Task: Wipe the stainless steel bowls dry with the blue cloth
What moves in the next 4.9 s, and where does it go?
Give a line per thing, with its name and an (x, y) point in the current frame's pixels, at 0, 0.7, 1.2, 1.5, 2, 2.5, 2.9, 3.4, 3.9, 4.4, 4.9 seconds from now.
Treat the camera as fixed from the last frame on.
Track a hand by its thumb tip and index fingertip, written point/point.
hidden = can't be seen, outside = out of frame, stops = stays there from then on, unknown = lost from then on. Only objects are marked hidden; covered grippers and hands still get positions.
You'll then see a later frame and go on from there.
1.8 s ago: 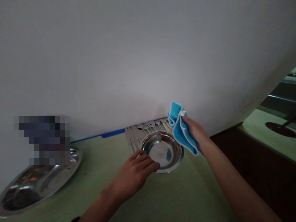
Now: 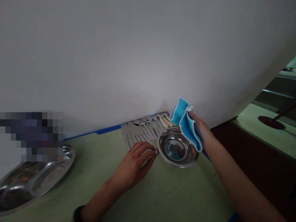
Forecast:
blue cloth with white trim: hidden (105, 148) (97, 143) (110, 129) (115, 118) (105, 142) (117, 164) (114, 153) (115, 161) (117, 153) (112, 151)
stainless steel bowl: (36, 178) (36, 178) (75, 168) (92, 164) (88, 147) (91, 161) (91, 185) (93, 175) (97, 178) (105, 168) (95, 159)
left hand: (152, 160)/(158, 154) (35, 195)/(28, 178) unknown

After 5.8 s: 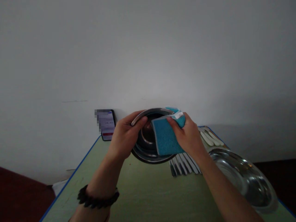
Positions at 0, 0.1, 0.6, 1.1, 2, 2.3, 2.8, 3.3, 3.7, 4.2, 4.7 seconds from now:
blue cloth with white trim: (168, 133) (165, 131) (170, 132) (175, 137) (168, 149) (168, 147) (171, 139) (170, 146) (171, 138) (168, 139) (167, 153)
stainless steel bowl: (156, 136) (152, 121) (158, 118) (159, 142) (151, 156) (151, 152) (158, 140) (158, 153) (160, 140) (158, 145) (155, 164)
left hand: (146, 118)/(148, 111) (138, 114)/(136, 106) (146, 117)/(147, 106) (159, 125)/(163, 121) (154, 132)/(159, 134) (151, 129)/(154, 132) (149, 121)/(152, 123) (157, 129)/(152, 139) (150, 120)/(146, 132) (153, 121)/(150, 129) (156, 131)/(154, 137)
right hand: (169, 118)/(173, 121) (171, 117)/(171, 119) (171, 124)/(168, 121) (173, 127)/(173, 128) (167, 134)/(169, 132) (166, 130)/(169, 129) (170, 122)/(174, 120) (167, 129)/(169, 129) (174, 121)/(176, 121) (170, 122)/(172, 121) (161, 135)/(166, 132)

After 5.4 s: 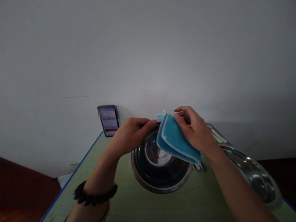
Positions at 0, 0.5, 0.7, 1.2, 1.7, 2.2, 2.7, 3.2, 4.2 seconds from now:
blue cloth with white trim: (175, 138) (174, 134) (171, 133) (173, 133) (178, 137) (181, 127) (179, 124) (180, 136) (179, 137)
stainless steel bowl: (161, 157) (160, 156) (160, 154) (161, 158) (161, 159) (164, 140) (163, 137) (164, 151) (168, 160)
left hand: (157, 123)/(156, 131) (157, 123)/(156, 132) (156, 123)/(154, 132) (158, 123)/(155, 135) (159, 125)/(159, 132) (153, 119)/(152, 123) (151, 118)/(150, 124) (156, 128)/(148, 139) (162, 135)/(159, 138)
right hand: (175, 118)/(173, 113) (174, 123)/(172, 120) (172, 120)/(172, 118) (166, 129)/(170, 130) (168, 129)/(173, 132) (174, 120)/(180, 122) (174, 116)/(180, 118) (170, 128)/(175, 127) (170, 135)/(173, 131)

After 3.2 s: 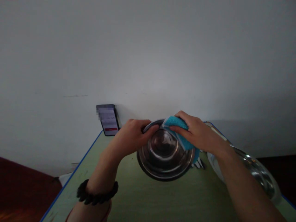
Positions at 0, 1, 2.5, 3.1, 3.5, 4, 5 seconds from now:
blue cloth with white trim: (181, 134) (180, 135) (180, 124) (177, 128) (167, 137) (159, 145) (154, 151)
stainless steel bowl: (166, 150) (169, 158) (160, 121) (160, 130) (152, 140) (145, 151) (142, 158)
left hand: (157, 127)/(149, 138) (163, 133)/(160, 137) (142, 111)/(152, 116) (143, 118)/(152, 117) (113, 127)/(111, 122) (110, 127)/(104, 116) (117, 141)/(118, 146)
right hand: (171, 126)/(176, 125) (171, 133)/(174, 130) (179, 112)/(184, 116) (175, 115)/(179, 115) (164, 123)/(168, 125) (155, 133)/(159, 132) (150, 139)/(156, 139)

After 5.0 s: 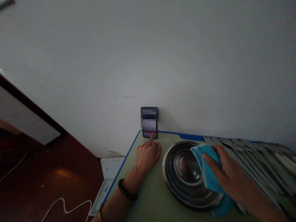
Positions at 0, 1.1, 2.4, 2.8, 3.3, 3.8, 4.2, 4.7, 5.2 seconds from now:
blue cloth with white trim: (210, 173) (223, 165) outside (279, 127) (268, 131) (257, 134) (268, 134) (278, 126) (257, 149)
stainless steel bowl: (192, 176) (200, 165) hidden (258, 151) (288, 162) (270, 153) (273, 157) (281, 157) (267, 156)
left hand: (159, 145)/(157, 150) (172, 147)/(178, 138) unknown
right hand: (205, 155)/(207, 155) (221, 148)/(221, 147) (263, 162)/(261, 124) (258, 181)/(241, 133) (250, 154)/(247, 128) (266, 182)/(237, 132) (270, 184)/(248, 133) outside/(250, 124) (265, 169)/(237, 136)

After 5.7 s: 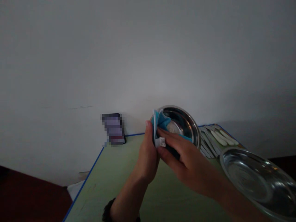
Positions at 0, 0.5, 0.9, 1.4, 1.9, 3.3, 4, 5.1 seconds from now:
blue cloth with white trim: (164, 129) (172, 136) (171, 143) (170, 143) (173, 156) (173, 145) (170, 159) (169, 153)
stainless steel bowl: (177, 136) (185, 144) (185, 150) (185, 148) (187, 153) (184, 147) (182, 156) (180, 148)
left hand: (151, 122)/(168, 119) (159, 124)/(174, 128) (160, 124)/(175, 127) (160, 123)/(174, 129) (158, 125)/(176, 129) (159, 122)/(175, 124) (161, 126)/(173, 131) (157, 121)/(175, 127)
right hand: (160, 151)/(154, 129) (168, 135)/(167, 124) (166, 143)/(160, 135) (167, 141)/(167, 133) (168, 145)/(160, 137) (170, 137)/(167, 128) (165, 151)/(158, 146) (164, 149)/(156, 142)

